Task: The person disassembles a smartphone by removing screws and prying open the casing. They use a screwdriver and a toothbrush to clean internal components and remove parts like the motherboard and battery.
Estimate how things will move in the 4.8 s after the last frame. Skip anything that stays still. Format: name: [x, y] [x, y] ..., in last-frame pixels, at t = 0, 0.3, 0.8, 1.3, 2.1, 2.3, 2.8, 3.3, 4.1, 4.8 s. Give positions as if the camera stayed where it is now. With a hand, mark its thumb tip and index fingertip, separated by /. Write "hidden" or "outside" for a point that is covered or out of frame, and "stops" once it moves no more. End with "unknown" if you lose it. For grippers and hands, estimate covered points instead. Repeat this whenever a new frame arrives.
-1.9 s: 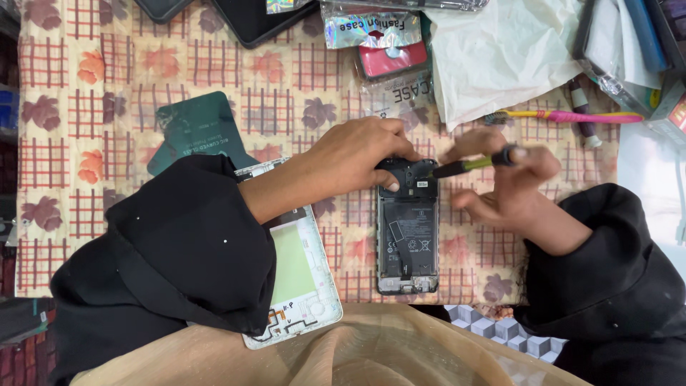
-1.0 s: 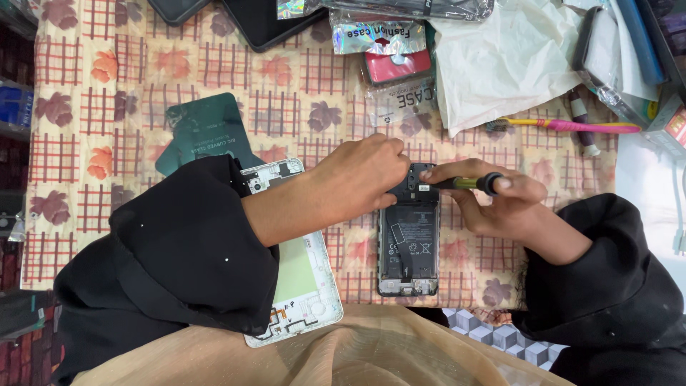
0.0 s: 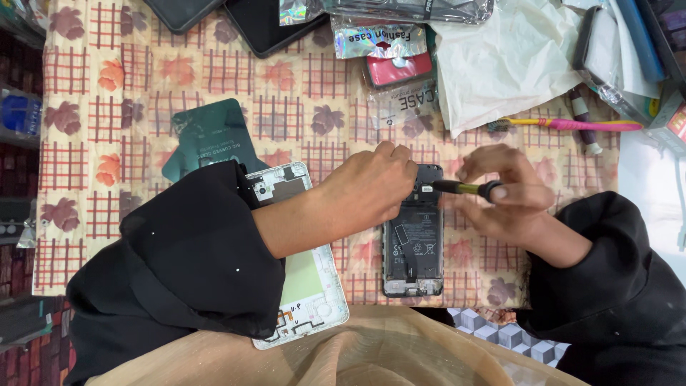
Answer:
black and green screwdriver: [463, 188] [465, 178] [477, 184] [469, 185] [470, 184] [464, 187] [476, 172] [468, 188] [462, 183] [464, 194]
left hand: [387, 200]/[392, 178] [389, 207]/[393, 175] [392, 211]/[389, 184] [384, 202]/[380, 185] [391, 208]/[393, 181] [391, 214]/[390, 186] [390, 204]/[384, 187] [392, 212]/[385, 185] [390, 209]/[396, 164] [391, 209]/[394, 165]
right hand: [449, 199]/[492, 183] [454, 195]/[505, 176] [460, 193]/[509, 181] [456, 200]/[513, 182] [454, 193]/[496, 175] [445, 198]/[501, 183] [449, 184]/[505, 154] [449, 206]/[497, 193] [452, 197]/[489, 182] [451, 194]/[484, 183]

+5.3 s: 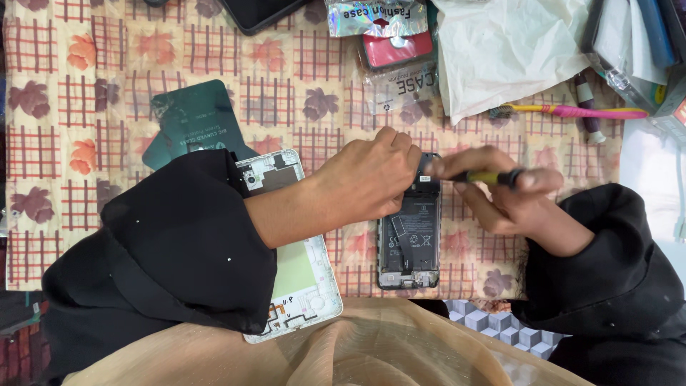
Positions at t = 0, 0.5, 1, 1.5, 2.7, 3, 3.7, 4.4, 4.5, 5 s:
black and green screwdriver: [476, 177] [515, 166] [487, 227] [487, 206] [509, 195] [503, 207] [490, 186] [488, 161] [486, 162] [467, 142]
black plastic motherboard cover: [424, 174] [422, 174] [330, 131] [304, 106] stops
phone motherboard: hidden hidden [420, 167] [420, 167] [420, 167] [420, 167] [424, 162] [362, 91] [327, 77] [298, 67]
left hand: [391, 195]/[388, 166] [392, 195]/[400, 155] [322, 133]/[320, 105] [394, 176]/[420, 166] [396, 181]/[419, 164] [397, 183]/[420, 165] [398, 187]/[413, 144] [356, 100]/[356, 80] [319, 75]/[320, 54] [370, 124]/[375, 117]
right hand: [459, 188]/[480, 169] [486, 167]/[591, 161] [476, 231]/[456, 209] [450, 204]/[442, 198] [477, 194]/[478, 199] [461, 206]/[464, 202] [457, 173]/[457, 171] [465, 167]/[478, 138] [463, 167]/[478, 136] [481, 152]/[447, 150]

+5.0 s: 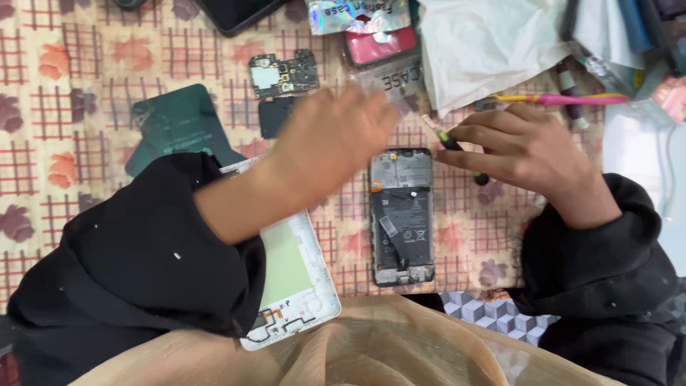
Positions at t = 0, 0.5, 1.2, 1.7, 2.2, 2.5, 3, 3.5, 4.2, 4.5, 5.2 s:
black and green screwdriver: [457, 149] [443, 162] stops
pink and yellow toothbrush: [551, 100] [560, 96] [452, 161] [458, 176] [444, 163] [444, 164] [485, 151] [495, 153] [492, 163] [498, 145] [499, 144]
left hand: [360, 129]/[365, 121] [408, 259]/[400, 204] [358, 245]/[399, 231] [365, 251]/[398, 233] [368, 243]/[388, 225] [365, 242]/[358, 239] [357, 246]/[365, 235] [350, 244]/[362, 229] [349, 240]/[369, 226] [351, 239]/[374, 226] [349, 236]/[380, 222]
right hand: [472, 153]/[438, 153] [559, 113]/[556, 89] [467, 170]/[454, 164] [469, 184]/[463, 184] [457, 179]/[448, 172] [466, 177]/[457, 170] [500, 168]/[489, 163] [514, 162]/[503, 154] [510, 164]/[500, 161] [511, 158]/[504, 149] [522, 156]/[517, 147]

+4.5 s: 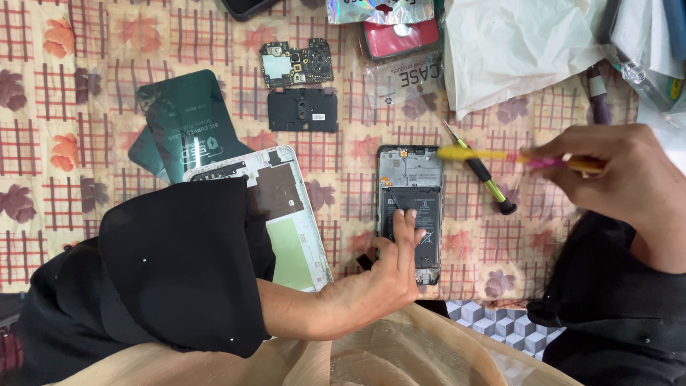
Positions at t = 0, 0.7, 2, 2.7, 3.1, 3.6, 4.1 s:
pink and yellow toothbrush: [533, 160] [535, 160] [497, 166] [500, 165] [467, 194] [501, 183] [492, 182]
left hand: [361, 242]/[385, 230] [359, 239]/[391, 226] [364, 243]/[398, 227] [377, 243]/[392, 225] [366, 241]/[389, 227] [371, 238]/[393, 225] [365, 238]/[396, 224]
right hand: [532, 167]/[526, 158] [544, 166]/[540, 156] [516, 176]/[508, 165] [504, 172]/[499, 169] [493, 198]/[481, 192] [507, 187]/[491, 185] [516, 188]/[508, 187]

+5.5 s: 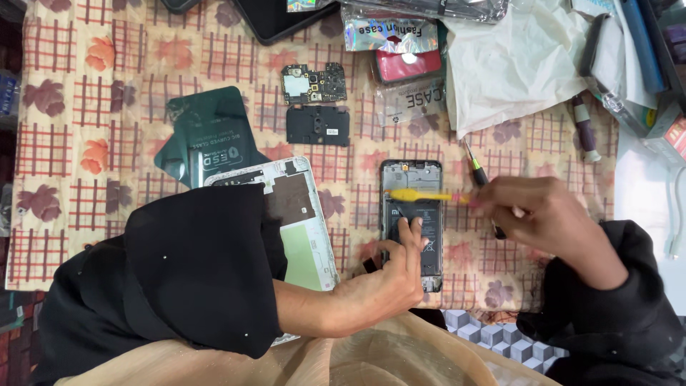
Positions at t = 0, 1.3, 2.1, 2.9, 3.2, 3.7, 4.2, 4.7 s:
black and green screwdriver: [482, 184] [482, 184] [482, 184] [482, 184] [482, 184] [504, 203] [492, 209] [503, 210]
pink and yellow toothbrush: [474, 199] [463, 178] [468, 173] [558, 144] stops
phone motherboard: [314, 84] [314, 84] [314, 84] [314, 84] [314, 84] [319, 82] [324, 81] [336, 77]
left hand: [371, 240]/[417, 226] [370, 239]/[410, 222] [368, 232]/[406, 217] [365, 238]/[416, 235] [375, 240]/[418, 228] [318, 113]/[331, 71] [308, 102]/[306, 61] [329, 77]/[332, 59]
right hand: [496, 201]/[479, 196] [473, 190]/[466, 184] [468, 174]/[462, 177] [564, 145]/[570, 148] [551, 136]/[563, 137] [495, 195]/[471, 188] [493, 188]/[481, 175] [497, 195]/[493, 186]

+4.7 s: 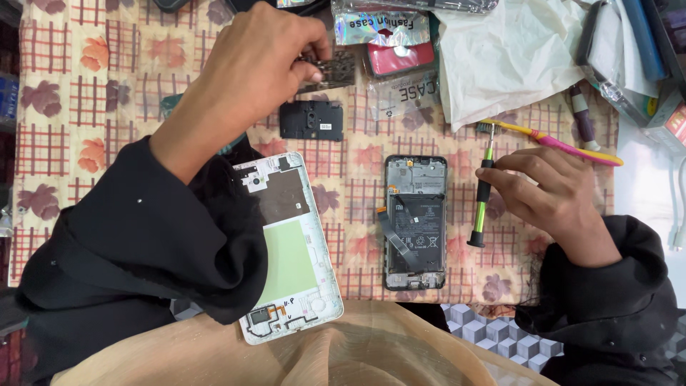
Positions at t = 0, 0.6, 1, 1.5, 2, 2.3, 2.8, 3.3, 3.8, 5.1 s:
black and green screwdriver: [483, 188] [485, 196] [480, 193] [477, 192] [567, 133] [501, 117] [499, 153] [488, 157] [508, 154] [495, 147]
phone motherboard: [328, 72] [421, 172] [422, 173] [421, 168] stops
left hand: [322, 73]/[325, 55] [410, 172]/[423, 158] [409, 163]/[442, 158] [406, 177]/[415, 163] [406, 178]/[423, 160] [406, 188]/[426, 140] [395, 155]/[405, 124] [309, 130]/[313, 98] [324, 138]/[336, 97] [417, 193]/[422, 177]
right hand: [494, 187]/[489, 177] [494, 179]/[492, 186] [489, 176]/[485, 183] [490, 180]/[485, 182] [512, 154]/[642, 136] [462, 143]/[575, 100] [460, 157]/[559, 141] [457, 163]/[537, 150] [474, 160]/[568, 145] [461, 158]/[544, 143]

